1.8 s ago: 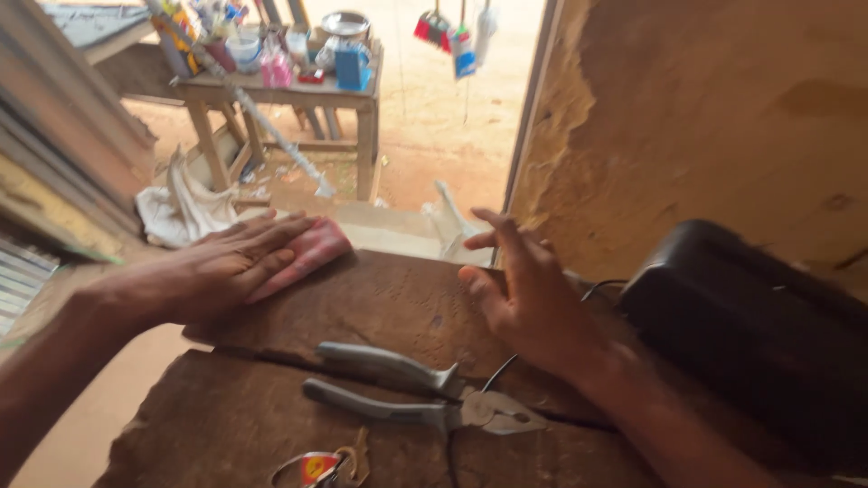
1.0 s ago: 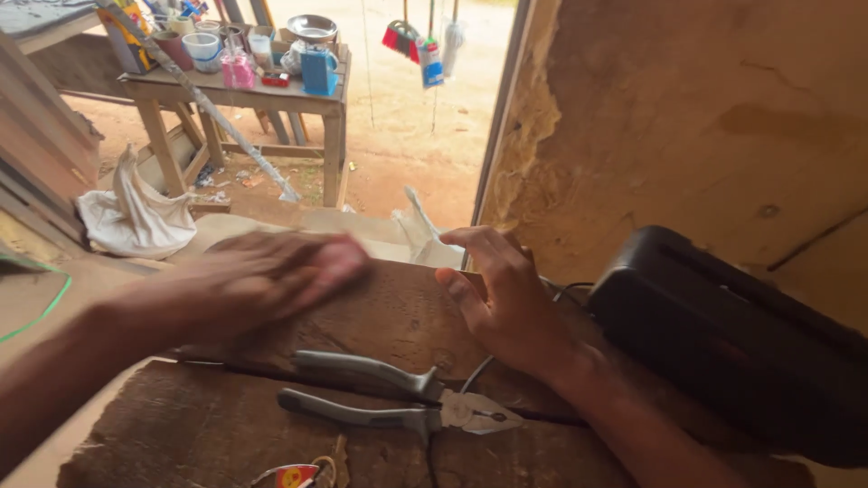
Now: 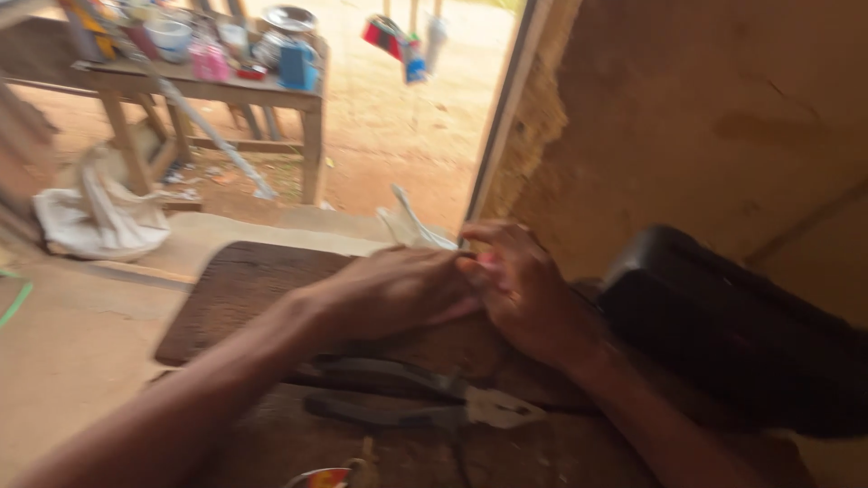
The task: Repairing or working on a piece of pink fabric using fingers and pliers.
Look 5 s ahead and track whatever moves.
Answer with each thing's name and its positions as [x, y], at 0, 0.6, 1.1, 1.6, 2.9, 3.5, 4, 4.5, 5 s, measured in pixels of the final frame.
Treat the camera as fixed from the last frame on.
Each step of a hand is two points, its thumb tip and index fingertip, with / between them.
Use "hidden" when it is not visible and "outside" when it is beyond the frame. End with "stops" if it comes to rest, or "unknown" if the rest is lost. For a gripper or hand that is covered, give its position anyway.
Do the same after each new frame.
folded pink cloth: [469, 285] [257, 242] [440, 288] [415, 267] [456, 247] [451, 258] [435, 236] [442, 266] [449, 222]
left hand: [474, 304]/[467, 285] [251, 239]/[262, 228] [427, 271]/[450, 243] [394, 282]/[412, 251] [435, 243]/[440, 217] [435, 248]/[427, 242] [426, 208]/[432, 194] [427, 247]/[433, 233] [428, 208]/[429, 200]
right hand: [468, 262]/[466, 234] [450, 273]/[448, 239] [460, 266]/[456, 235] [453, 272]/[448, 240] [472, 261]/[473, 231] [479, 250]/[484, 247] [469, 266]/[469, 246] [478, 250]/[477, 244] [519, 217]/[499, 191]

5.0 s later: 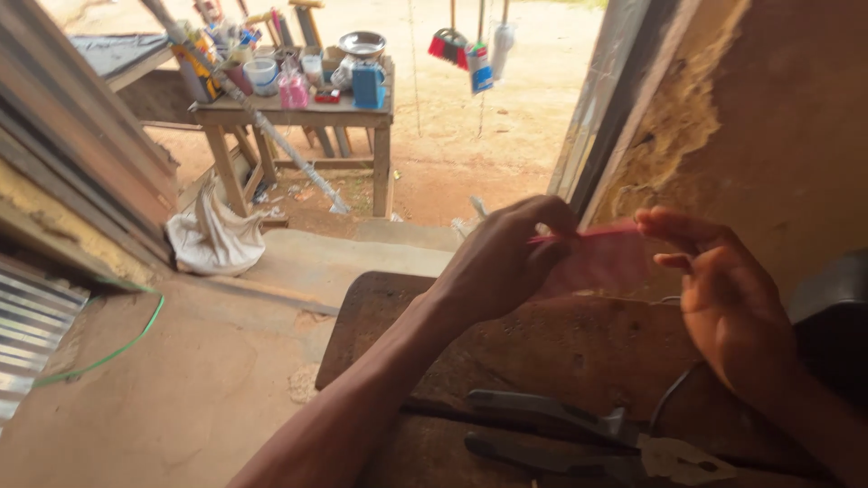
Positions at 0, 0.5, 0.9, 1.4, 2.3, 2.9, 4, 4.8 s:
folded pink cloth: [594, 260] [611, 268] [633, 287] [614, 292] [625, 281] [621, 266] [568, 331] [603, 303]
left hand: [571, 246]/[570, 237] [600, 262]/[598, 245] [629, 288]/[648, 266] [616, 275]/[627, 259] [619, 283]/[627, 237] [588, 249]/[576, 230] [582, 255]/[571, 259] [596, 268]/[575, 257]
right hand: [687, 256]/[648, 222] [652, 259]/[650, 217] [659, 268]/[651, 235] [654, 270]/[651, 248] [673, 254]/[676, 229] [678, 256]/[678, 241] [604, 342]/[588, 317] [622, 301]/[617, 275]

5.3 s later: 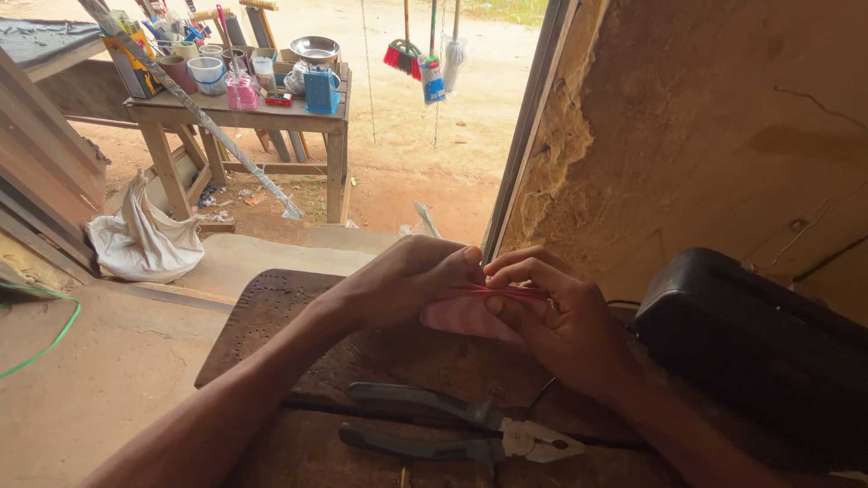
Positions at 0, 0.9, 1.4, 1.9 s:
left hand: [476, 256]/[475, 284] [484, 290]/[484, 289] [480, 286]/[483, 286] [486, 282]/[489, 274]
right hand: [490, 304]/[491, 288] [498, 296]/[500, 285] [501, 293]/[499, 287] [505, 287]/[503, 278]

